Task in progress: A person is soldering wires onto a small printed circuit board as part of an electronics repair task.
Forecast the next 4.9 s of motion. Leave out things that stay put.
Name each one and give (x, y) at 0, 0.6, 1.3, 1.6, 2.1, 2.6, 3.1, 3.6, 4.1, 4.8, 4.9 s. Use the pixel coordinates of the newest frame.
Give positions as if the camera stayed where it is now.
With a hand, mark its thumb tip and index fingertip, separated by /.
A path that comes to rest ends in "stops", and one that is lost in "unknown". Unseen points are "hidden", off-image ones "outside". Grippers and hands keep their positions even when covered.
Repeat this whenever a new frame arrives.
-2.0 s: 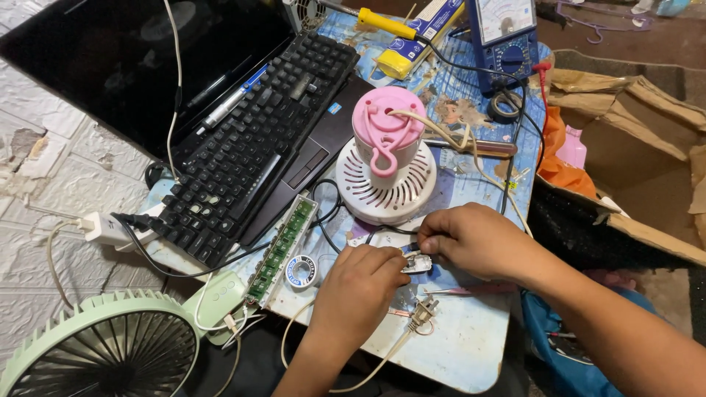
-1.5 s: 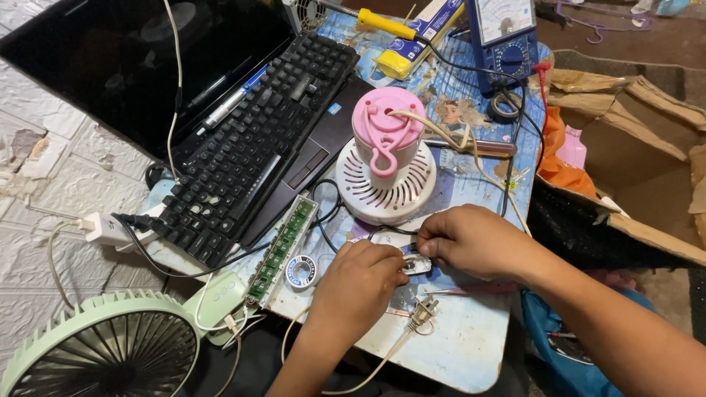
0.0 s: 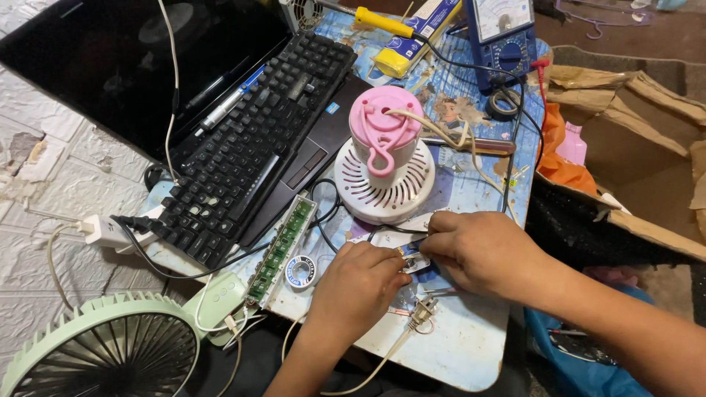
small white inline switch housing: (415, 261) (415, 265) (417, 265) (417, 265) (417, 267) (417, 266) (411, 268) (407, 268) (410, 270) (407, 277) (407, 277)
left hand: (407, 279)/(402, 264) (411, 285)/(409, 260) (411, 283)/(410, 264) (411, 283)/(411, 264) (410, 282)/(412, 265) (409, 281)/(411, 265) (414, 282)/(407, 266) (414, 285)/(410, 250) (407, 260)/(401, 267) (405, 266)/(412, 259) (407, 266)/(413, 259)
right hand: (432, 260)/(424, 252) (429, 256)/(419, 249) (432, 257)/(425, 253) (436, 254)/(434, 254) (437, 261)/(430, 257) (432, 268)/(419, 256) (435, 271)/(417, 267) (428, 282)/(419, 269) (423, 271)/(415, 266) (419, 263)/(421, 261) (421, 261)/(419, 263)

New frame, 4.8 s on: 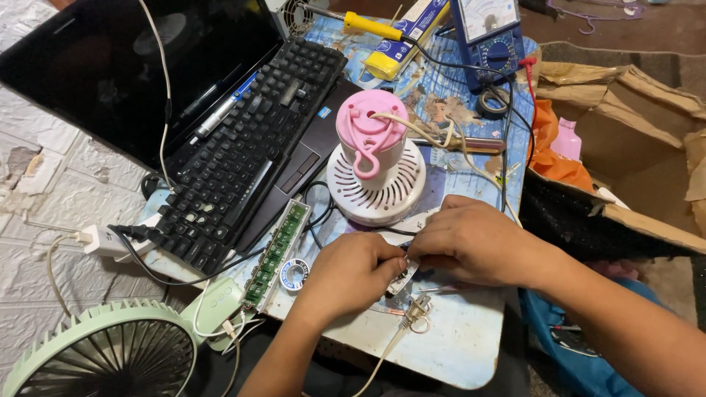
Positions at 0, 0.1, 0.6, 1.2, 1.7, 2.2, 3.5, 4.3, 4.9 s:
thin screwdriver with red handle: (447, 289) (447, 289) (447, 289) (447, 289) (447, 289) (447, 289) (436, 292) (428, 275) (426, 270)
right hand: (413, 263)/(415, 261) (415, 261)/(412, 263) (421, 253)/(416, 261) (416, 250)/(415, 248) (431, 233)/(426, 241) (427, 229)/(426, 243) (439, 297)/(446, 277) (438, 279)/(432, 283) (433, 275)/(430, 280)

